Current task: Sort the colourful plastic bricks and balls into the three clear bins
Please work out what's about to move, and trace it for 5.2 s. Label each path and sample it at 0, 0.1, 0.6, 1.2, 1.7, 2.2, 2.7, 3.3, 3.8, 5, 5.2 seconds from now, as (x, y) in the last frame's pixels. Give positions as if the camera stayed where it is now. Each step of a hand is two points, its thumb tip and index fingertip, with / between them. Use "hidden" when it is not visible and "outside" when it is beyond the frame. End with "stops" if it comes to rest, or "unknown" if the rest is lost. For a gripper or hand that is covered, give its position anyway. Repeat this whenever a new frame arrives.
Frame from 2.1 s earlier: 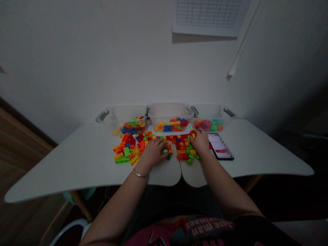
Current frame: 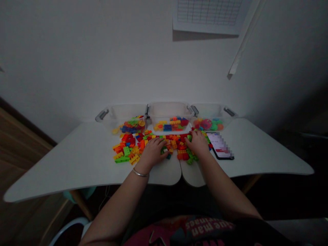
dark green brick: hidden hidden hidden hidden (178, 144) (180, 143) (183, 140) (196, 113) hidden (178, 119) (178, 119)
right hand: (187, 137)/(190, 133) (185, 138)/(188, 135) (183, 136)/(181, 135) (174, 134)/(171, 135) (182, 145)/(181, 139) (179, 144)/(178, 137) (182, 142)/(180, 138) (195, 113)/(194, 112) (182, 113)/(180, 117) (178, 143)/(178, 140) (176, 144)/(176, 142)

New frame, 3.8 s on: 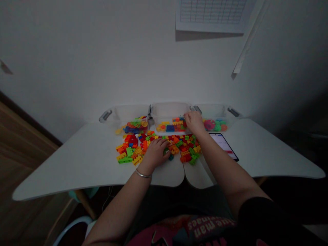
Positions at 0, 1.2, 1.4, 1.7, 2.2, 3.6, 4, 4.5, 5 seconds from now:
long light green brick: hidden hidden (179, 144) (178, 144) (186, 129) hidden (179, 123) stops
right hand: (186, 114)/(183, 118) (181, 144)/(182, 141) (179, 145)/(179, 143) (179, 146)/(177, 143) (189, 132)/(187, 134) (182, 131)/(177, 122) (177, 146)/(171, 140) (179, 144)/(174, 138) (179, 144)/(175, 139)

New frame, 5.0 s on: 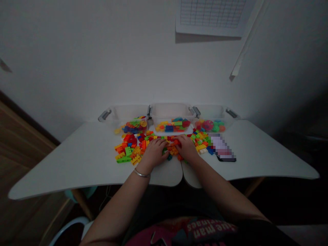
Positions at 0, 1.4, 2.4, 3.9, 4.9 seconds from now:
orange brick: (176, 142) (184, 113) hidden hidden hidden
orange brick: hidden hidden (173, 138) (170, 142) (188, 113)
left hand: (168, 152)/(168, 144) (167, 151)/(169, 144) (168, 151)/(168, 144) (167, 146)/(166, 136) (165, 148)/(164, 142)
right hand: (177, 144)/(173, 139) (182, 119)/(179, 113) (175, 138)/(171, 134) (170, 144)/(170, 141) (187, 114)/(186, 112)

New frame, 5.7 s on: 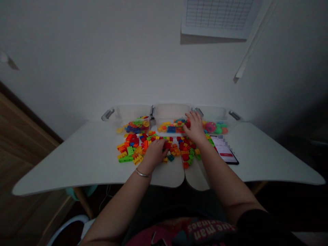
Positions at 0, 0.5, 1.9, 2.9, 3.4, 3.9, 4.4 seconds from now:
red brick: (168, 145) (168, 143) (190, 115) hidden hidden hidden hidden
right hand: (184, 125)/(185, 115) (171, 142)/(170, 136) (190, 116)/(188, 114) (183, 123)/(181, 117) (174, 140)/(169, 138) (174, 140)/(174, 138) (172, 141)/(173, 138)

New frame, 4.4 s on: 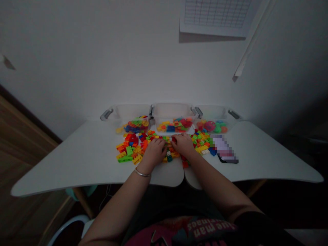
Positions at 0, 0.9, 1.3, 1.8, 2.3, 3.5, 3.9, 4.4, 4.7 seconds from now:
red brick: (174, 139) (176, 133) (189, 116) (187, 119) hidden hidden hidden hidden hidden
long thin orange brick: hidden hidden hidden hidden hidden (171, 143) (179, 130) (190, 113) (189, 118)
right hand: (171, 140)/(172, 138) (176, 135)/(173, 131) (191, 119)/(188, 117) (185, 120)/(183, 117) (175, 134)/(171, 134) (172, 143)/(170, 142) (182, 130)/(181, 127) (193, 114)/(192, 113) (186, 118)/(184, 117)

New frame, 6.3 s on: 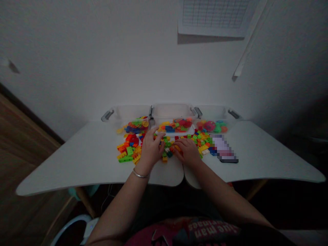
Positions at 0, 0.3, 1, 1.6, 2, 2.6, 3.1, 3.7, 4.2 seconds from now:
bright orange brick: hidden hidden hidden (142, 135) (154, 131) (163, 114) (163, 125) stops
left hand: (162, 141)/(164, 135) (131, 140)/(124, 136) (132, 145)/(129, 140) (141, 136)/(140, 133) (152, 131)/(151, 128) (163, 116)/(160, 112) (153, 123)/(155, 117) (141, 143)/(142, 141) (143, 142)/(142, 141)
right hand: (174, 148)/(173, 145) (170, 160)/(168, 151) (167, 163)/(166, 154) (174, 150)/(172, 147) (177, 146)/(176, 143) (176, 147)/(175, 147) stops

